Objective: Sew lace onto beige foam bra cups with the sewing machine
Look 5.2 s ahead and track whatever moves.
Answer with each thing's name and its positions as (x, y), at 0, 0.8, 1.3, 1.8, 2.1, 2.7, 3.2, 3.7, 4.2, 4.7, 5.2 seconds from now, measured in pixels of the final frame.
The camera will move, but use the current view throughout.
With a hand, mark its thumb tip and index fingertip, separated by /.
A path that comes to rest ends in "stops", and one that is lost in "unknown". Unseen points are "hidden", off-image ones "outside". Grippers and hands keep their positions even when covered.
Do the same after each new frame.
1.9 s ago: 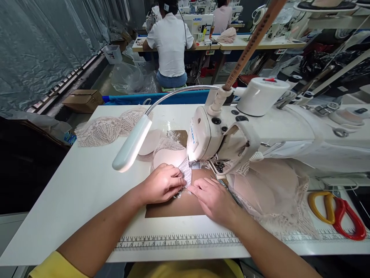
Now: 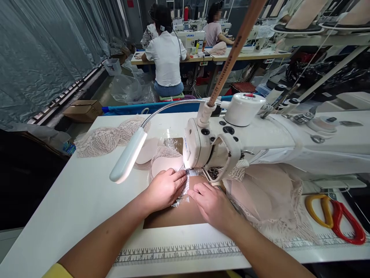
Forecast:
beige foam bra cup with lace: (168, 167) (165, 159) (165, 159) (162, 169) (164, 182) (163, 181) (164, 181) (165, 180) (164, 177) (162, 169) (157, 164)
left hand: (184, 186)/(189, 178) (182, 180)/(188, 172) (181, 180)/(187, 171) (181, 185)/(179, 179) (184, 194)/(181, 188) (184, 194)/(189, 184) (183, 192)/(183, 197) (186, 191)/(190, 187) (182, 190)/(188, 186) (179, 184)/(187, 176) (174, 178)/(182, 170)
right hand: (201, 198)/(191, 197) (200, 187)/(187, 177) (200, 187)/(188, 179) (200, 186)/(189, 180) (202, 186)/(191, 180) (197, 189)/(191, 189) (200, 188)/(189, 183) (196, 192)/(194, 197) (196, 190)/(192, 192) (196, 189)/(189, 186) (197, 190)/(187, 182)

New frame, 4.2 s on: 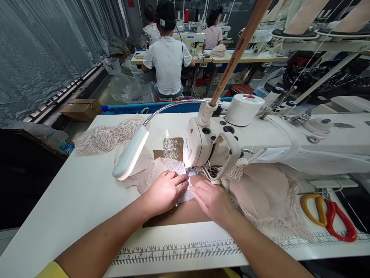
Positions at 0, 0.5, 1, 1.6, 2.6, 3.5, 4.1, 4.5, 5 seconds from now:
beige foam bra cup with lace: (164, 176) (162, 168) (157, 163) (156, 163) (166, 206) (164, 231) (166, 234) (168, 236) (179, 219)
small metal thread snips: hidden hidden hidden hidden hidden (187, 199) (187, 197) (183, 197) (196, 189)
left hand: (182, 189)/(188, 186) (178, 183)/(187, 176) (174, 177)/(182, 170) (172, 174)/(175, 170) (165, 188)/(167, 175) (176, 204)/(175, 206) (176, 206)/(175, 207) (179, 205)/(178, 208) (162, 194)/(164, 191)
right hand: (196, 189)/(191, 192) (196, 188)/(188, 185) (196, 189)/(186, 181) (212, 194)/(206, 186) (221, 199)/(210, 188) (181, 202)/(174, 194) (182, 201)/(176, 197) (177, 202)/(175, 191) (188, 191)/(190, 192)

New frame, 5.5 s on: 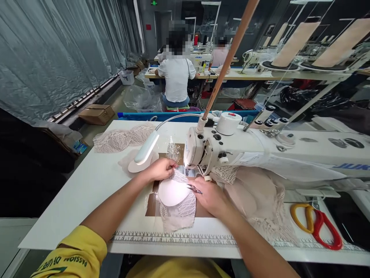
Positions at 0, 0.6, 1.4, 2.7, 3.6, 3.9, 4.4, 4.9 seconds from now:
beige foam bra cup with lace: (175, 198) (180, 191) (175, 182) (165, 197) (165, 235) (169, 231) (171, 224) (196, 227)
beige foam bra cup with lace: (138, 162) (138, 162) (138, 162) (138, 162) (138, 162) (138, 162) (138, 162) (147, 180)
small metal thread snips: (195, 189) (192, 190) (189, 190) (194, 188) (194, 192) (192, 193) (198, 187) (197, 207)
left hand: (172, 170)/(178, 169) (186, 184)/(188, 181) (181, 180)/(188, 173) (182, 205)/(185, 188) (182, 191)/(179, 196) (185, 193)/(181, 199) (174, 188)/(170, 195) unknown
right hand: (194, 188)/(189, 186) (195, 189)/(188, 185) (194, 190)/(187, 180) (193, 187)/(185, 179) (190, 191)/(182, 181) (186, 195)/(181, 189) (190, 188)/(187, 181) (204, 207)/(201, 212)

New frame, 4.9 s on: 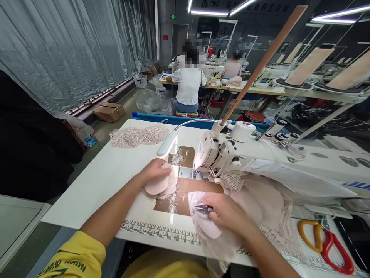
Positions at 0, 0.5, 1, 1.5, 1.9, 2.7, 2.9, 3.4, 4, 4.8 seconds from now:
beige foam bra cup with lace: (163, 179) (170, 200) (172, 207) (173, 207) (173, 207) (168, 205) (168, 205) (168, 202) (170, 205) (182, 195)
small metal thread snips: (204, 208) (192, 187) (197, 182) (193, 189) (192, 186) (191, 189) (192, 187) (190, 185) (189, 185) (202, 187)
right hand: (211, 209)/(207, 213) (184, 185)/(187, 192) (194, 182)/(190, 178) (187, 190)/(183, 187) (189, 187)/(186, 184) (183, 190)/(184, 190) (185, 187)/(185, 189) (190, 188)/(186, 183) (186, 188)/(184, 187) (201, 189)/(197, 188)

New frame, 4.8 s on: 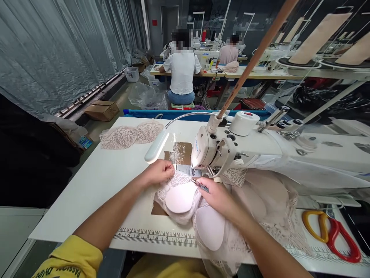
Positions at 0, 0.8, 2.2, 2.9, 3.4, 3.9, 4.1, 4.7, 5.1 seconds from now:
beige foam bra cup with lace: (210, 227) (210, 227) (210, 227) (182, 221) (139, 127) (147, 130) stops
beige foam bra cup with lace: (180, 197) (179, 184) (176, 170) (150, 193) (116, 134) (115, 139) stops
small metal thread snips: (201, 185) (204, 188) (209, 185) (180, 203) (204, 204) (226, 205) (272, 212) (315, 214) (336, 223)
beige foam bra cup with lace: hidden hidden hidden hidden hidden hidden hidden (273, 218) (300, 239)
left hand: (173, 171)/(171, 175) (184, 187)/(192, 175) (180, 176)/(189, 169) (146, 184)/(147, 180) (114, 135)/(116, 130) unknown
right hand: (200, 188)/(196, 187) (203, 193)/(193, 183) (204, 190)/(199, 185) (187, 194)/(192, 206) (141, 137)/(137, 136) (222, 199)/(216, 198) (256, 207)/(255, 199) (283, 197)/(277, 191) (299, 208)/(292, 200)

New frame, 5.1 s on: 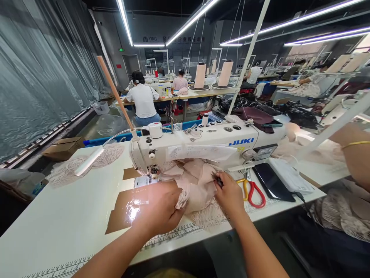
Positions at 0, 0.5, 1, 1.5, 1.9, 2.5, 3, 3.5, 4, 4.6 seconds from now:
small metal thread snips: (217, 179) (175, 219) (136, 218) (45, 245) (3, 262) (153, 205) (100, 226) stops
beige foam bra cup with lace: (194, 196) (154, 270) (32, 236) (28, 266) outside (2, 273) (2, 273) (58, 248) (40, 240) (40, 240)
beige foam bra cup with lace: hidden (170, 212) (83, 230) (62, 230) (78, 227) (85, 225) (94, 198) (126, 214) (135, 223) (138, 242)
left hand: (182, 206)/(185, 207) outside (79, 222)/(95, 213) (76, 248)/(97, 222) (79, 265)/(95, 244) (65, 224)/(72, 201) (77, 203)/(83, 206) (72, 238)/(79, 222) (83, 265)/(90, 223) (107, 270)/outside
right hand: (217, 181)/(214, 176) (185, 212)/(175, 210) (147, 213)/(148, 209) (98, 227)/(100, 224) (78, 236)/(85, 245) (162, 204)/(162, 197) (95, 229)/(109, 212) (129, 215)/(130, 210) (129, 270)/(133, 271) (155, 231)/(155, 236)

